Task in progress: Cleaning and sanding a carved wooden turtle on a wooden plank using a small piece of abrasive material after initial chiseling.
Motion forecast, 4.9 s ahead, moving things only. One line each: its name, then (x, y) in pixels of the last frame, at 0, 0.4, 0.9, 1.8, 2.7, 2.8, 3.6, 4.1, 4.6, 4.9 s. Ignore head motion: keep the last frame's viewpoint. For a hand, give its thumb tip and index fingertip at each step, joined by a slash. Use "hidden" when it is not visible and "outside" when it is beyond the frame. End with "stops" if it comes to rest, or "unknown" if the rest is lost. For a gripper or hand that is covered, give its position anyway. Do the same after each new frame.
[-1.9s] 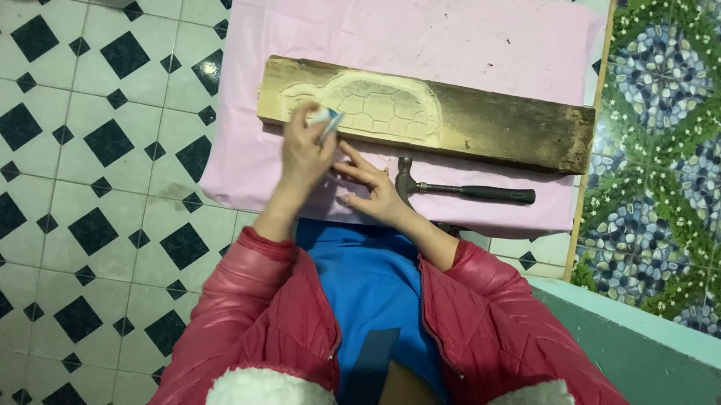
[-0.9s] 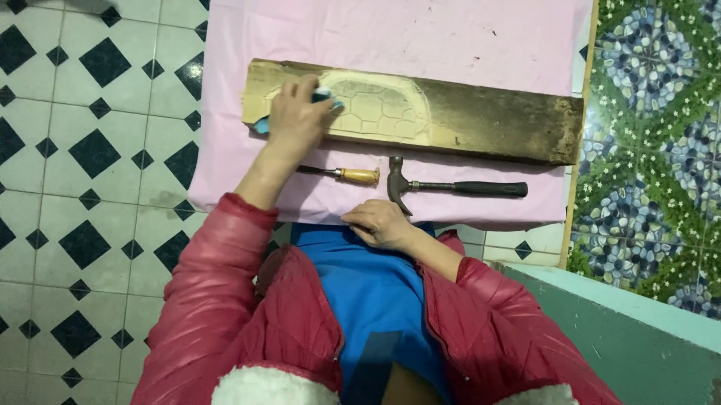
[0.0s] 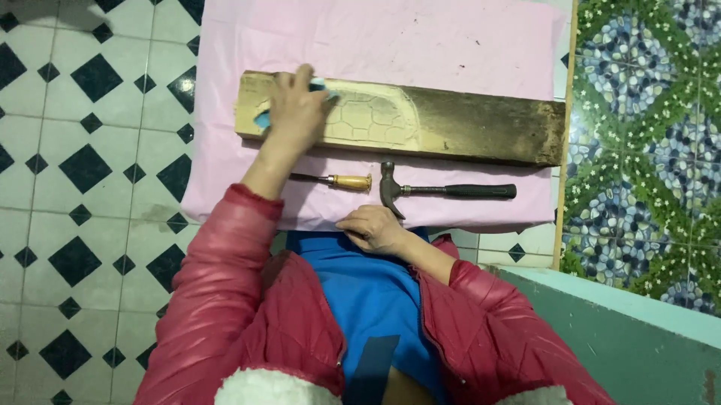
blue folded sandpaper: (302, 99) (320, 97) (341, 110) (363, 119) (322, 146) (322, 146) (273, 145) (270, 142) (288, 135) (284, 127)
left hand: (340, 100)/(328, 102) (339, 108)/(341, 109) (371, 113)/(367, 116) (398, 123)/(389, 124) (351, 146)/(352, 142) (351, 148)/(352, 143) (295, 142)/(294, 137) (297, 138)/(296, 134) (313, 132)/(314, 127) (310, 127)/(308, 120)

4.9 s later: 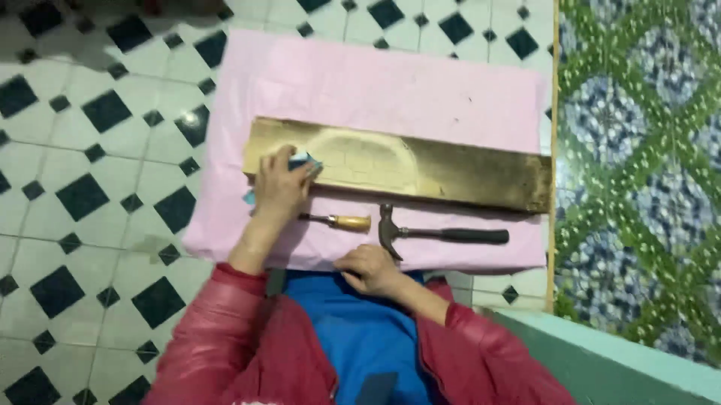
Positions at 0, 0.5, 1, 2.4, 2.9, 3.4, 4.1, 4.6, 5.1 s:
blue folded sandpaper: (290, 173) (293, 159) (307, 140) (360, 171) (358, 168) (361, 181) (273, 180) (276, 189) (274, 171)
left hand: (314, 174)/(312, 168) (327, 156)/(316, 154) (340, 142)/(332, 137) (382, 179)/(382, 177) (389, 182)/(388, 174) (392, 190)/(391, 187) (299, 175)/(296, 172) (303, 185)/(300, 183) (300, 172)/(299, 171)

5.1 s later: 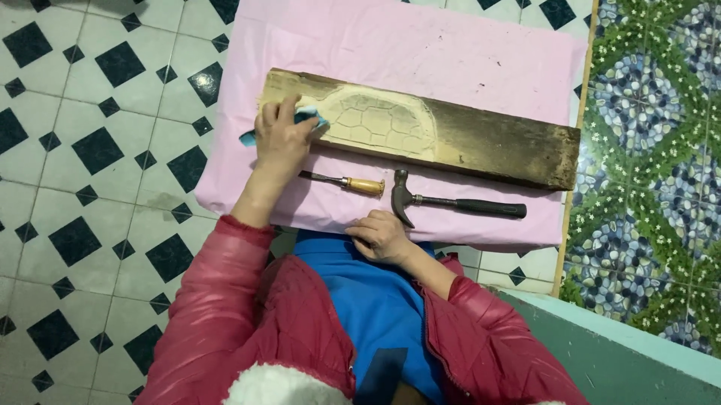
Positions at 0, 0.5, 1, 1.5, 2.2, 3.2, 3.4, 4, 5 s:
blue folded sandpaper: (291, 123) (295, 118) (311, 103) (324, 97) (326, 103) (358, 102) (364, 106) (383, 109) (389, 137)
left hand: (318, 125)/(317, 124) (326, 124)/(323, 121) (340, 110)/(338, 108) (358, 105)/(354, 101) (365, 117)/(359, 110) (396, 117)/(386, 112) (393, 113)/(393, 115) (410, 117)/(410, 118) (418, 145)/(414, 146)

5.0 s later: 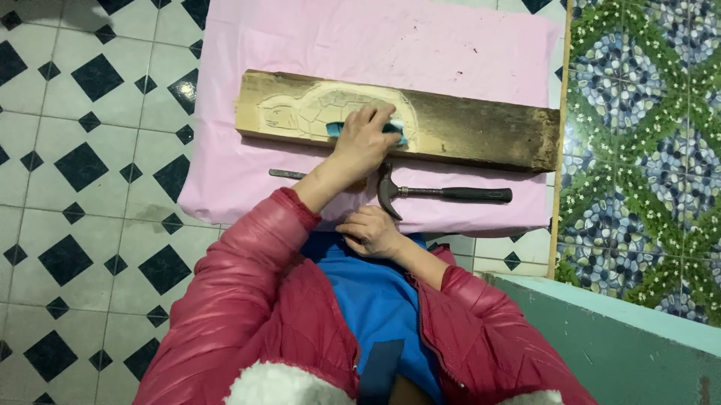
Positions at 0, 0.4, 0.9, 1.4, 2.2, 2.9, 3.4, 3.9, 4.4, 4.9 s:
blue folded sandpaper: (370, 132) (348, 135) (337, 136) (335, 126) (329, 126) (338, 135) (332, 135) (325, 135) (307, 130) (307, 109)
left hand: (399, 138)/(395, 139) (377, 138)/(377, 142) (370, 142)/(367, 146) (365, 133)/(364, 134) (362, 133)/(359, 132) (369, 148)/(369, 146) (363, 151)/(363, 148) (357, 148)/(356, 146) (340, 143)/(338, 139) (348, 116)/(336, 115)

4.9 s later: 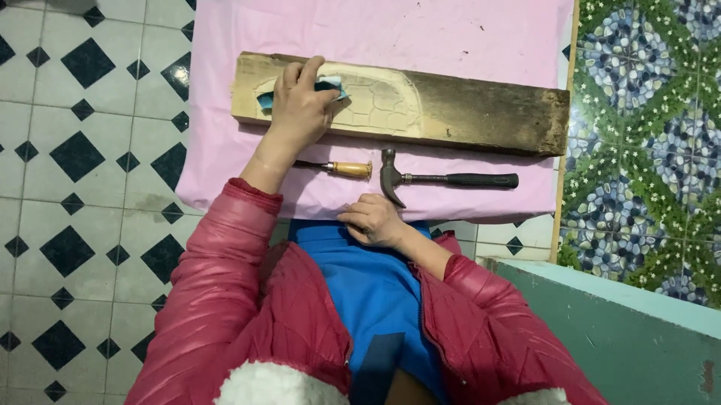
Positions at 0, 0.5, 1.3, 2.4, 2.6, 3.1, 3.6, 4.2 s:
blue folded sandpaper: (305, 93) (288, 111) (284, 87) (266, 116) (254, 112) (276, 97) (302, 74) (343, 82)
left hand: (348, 100)/(335, 99) (308, 122)/(320, 115) (327, 95)/(318, 93) (299, 124)/(298, 122) (288, 118)/(286, 114) (320, 104)/(312, 100) (334, 79)/(335, 73) (387, 102)/(372, 96)

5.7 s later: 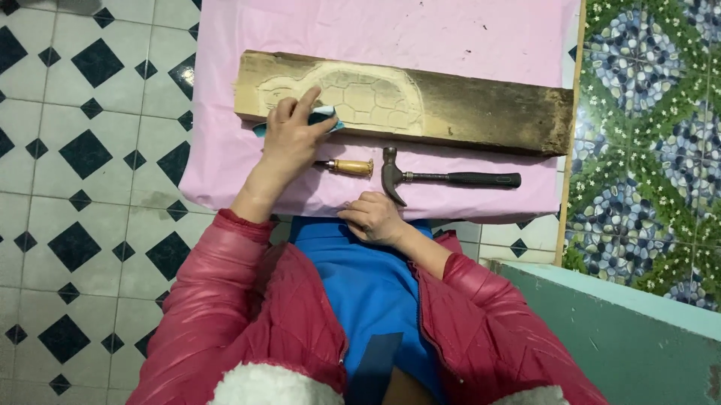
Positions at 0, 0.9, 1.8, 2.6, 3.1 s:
blue folded sandpaper: (302, 123) (327, 124) (270, 125) (306, 123) (331, 126)
left hand: (331, 132)/(331, 123) (353, 135)/(360, 132) (299, 138)/(300, 129) (330, 134)/(337, 132) (355, 137)/(360, 135)

